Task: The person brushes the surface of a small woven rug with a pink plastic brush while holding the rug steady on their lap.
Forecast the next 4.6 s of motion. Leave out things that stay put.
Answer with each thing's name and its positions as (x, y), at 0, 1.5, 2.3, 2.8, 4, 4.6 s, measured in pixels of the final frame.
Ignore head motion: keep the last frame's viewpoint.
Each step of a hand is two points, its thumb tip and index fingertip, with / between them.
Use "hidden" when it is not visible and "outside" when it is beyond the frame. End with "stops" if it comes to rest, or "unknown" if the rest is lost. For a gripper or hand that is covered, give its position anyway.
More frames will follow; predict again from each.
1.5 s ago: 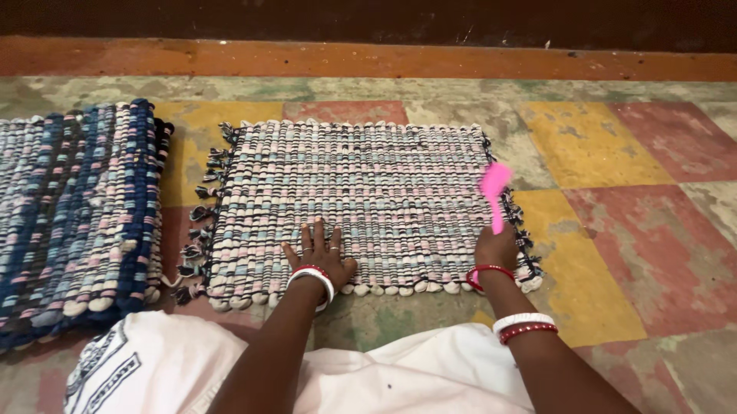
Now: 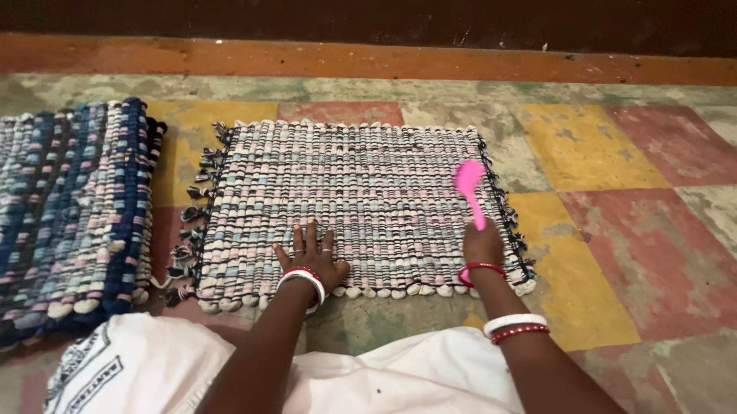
pink plastic brush: (471, 191) (478, 201) (474, 199) (474, 234) (356, 263) (478, 267)
left hand: (346, 262)/(328, 228) (347, 265)/(343, 237) (389, 283)/(395, 253) (347, 279)/(344, 245) (316, 289)/(317, 258) (319, 300)/(319, 266)
right hand: (463, 222)/(469, 223) (473, 235)/(478, 233) (470, 237)/(478, 234) (479, 271)/(488, 267) (366, 317)/(374, 302) (497, 296)/(504, 290)

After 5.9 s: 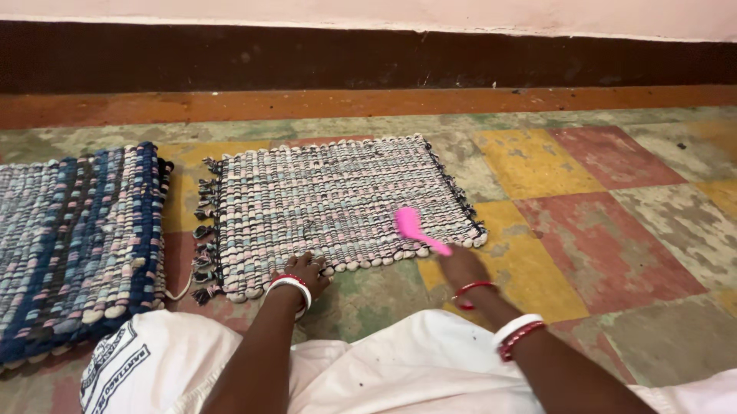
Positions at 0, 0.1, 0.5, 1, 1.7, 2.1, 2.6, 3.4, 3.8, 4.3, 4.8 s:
pink plastic brush: (419, 233) (451, 229) (350, 252) (440, 228) (457, 224) (367, 245) (397, 236) (370, 242) (458, 227) (351, 244) (405, 228)
right hand: (441, 253)/(443, 257) (463, 250)/(466, 253) (366, 286)/(374, 281) (445, 255)/(448, 259) (464, 253)/(467, 253) (389, 273)/(396, 268) (408, 272)/(414, 266) (387, 276)/(394, 275) (472, 249)/(479, 251) (368, 279)/(379, 273) (415, 247)/(417, 268)

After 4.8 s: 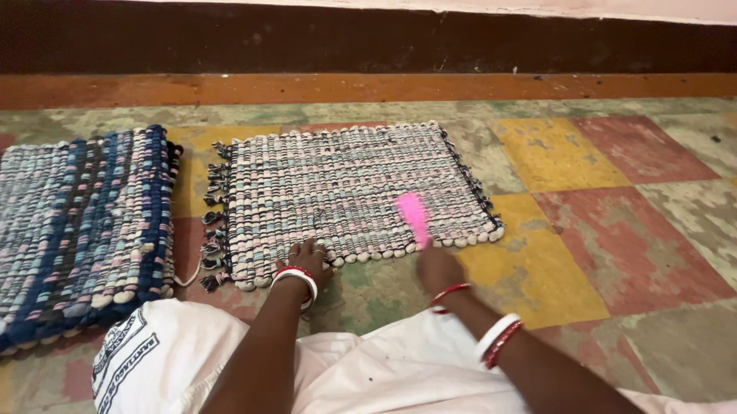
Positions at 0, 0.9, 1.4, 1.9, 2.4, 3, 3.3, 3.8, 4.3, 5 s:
pink plastic brush: (416, 221) (355, 233) (480, 211) (394, 204) (367, 213) (444, 197) (357, 215) (421, 199) (465, 200) (442, 197)
left hand: (334, 272)/(321, 247) (332, 271)/(323, 245) (334, 269)/(324, 243) (329, 266)/(322, 244) (334, 257)/(323, 242) stops
right hand: (426, 241)/(428, 262) (378, 270)/(386, 264) (484, 236)/(492, 239) (419, 226)/(427, 226) (381, 247)/(386, 242) (439, 230)/(446, 231) (380, 250)/(387, 243) (421, 232)/(429, 228) (471, 225)/(477, 227) (458, 220)/(463, 222)

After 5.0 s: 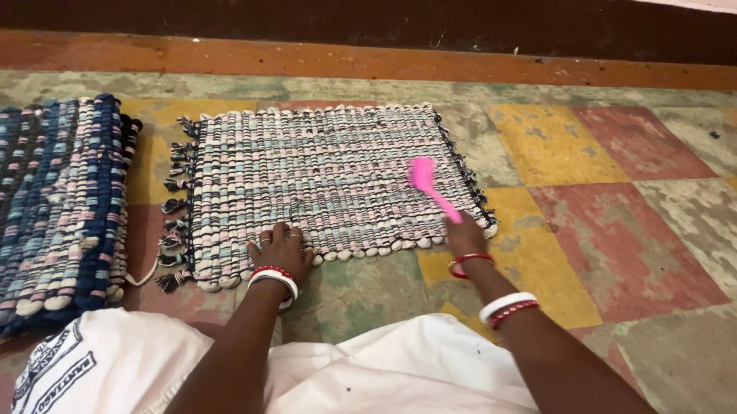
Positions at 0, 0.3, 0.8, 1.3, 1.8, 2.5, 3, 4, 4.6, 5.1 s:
pink plastic brush: (431, 190) (416, 192) (430, 190) (336, 210) (431, 192) (429, 195) (430, 191) (445, 192) (460, 187) (328, 207)
right hand: (447, 216)/(452, 217) (410, 229)/(420, 223) (444, 219)/(451, 221) (362, 246)/(369, 238) (427, 230)/(435, 228) (430, 229)/(440, 228) (446, 223)/(455, 221) (446, 229)/(452, 229) (463, 217)/(472, 223) (355, 243)/(362, 239)

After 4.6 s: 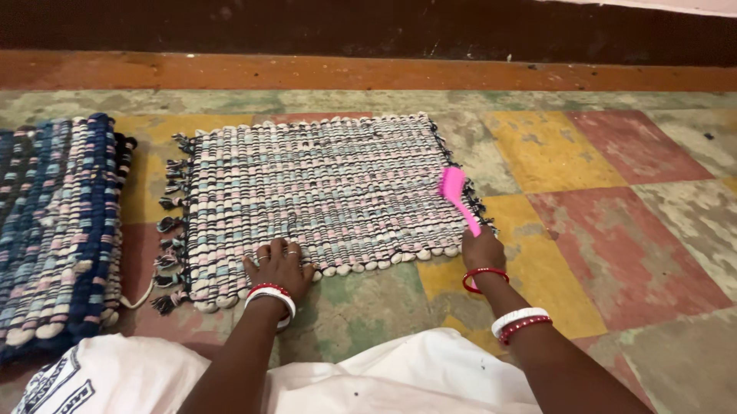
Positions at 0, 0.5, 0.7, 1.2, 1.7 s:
pink plastic brush: (457, 199) (325, 224) (428, 200) (326, 225) (449, 201)
right hand: (461, 230)/(471, 235) (353, 259)/(360, 254) (445, 229)/(450, 231) (339, 270)/(351, 260) (445, 239)/(457, 238)

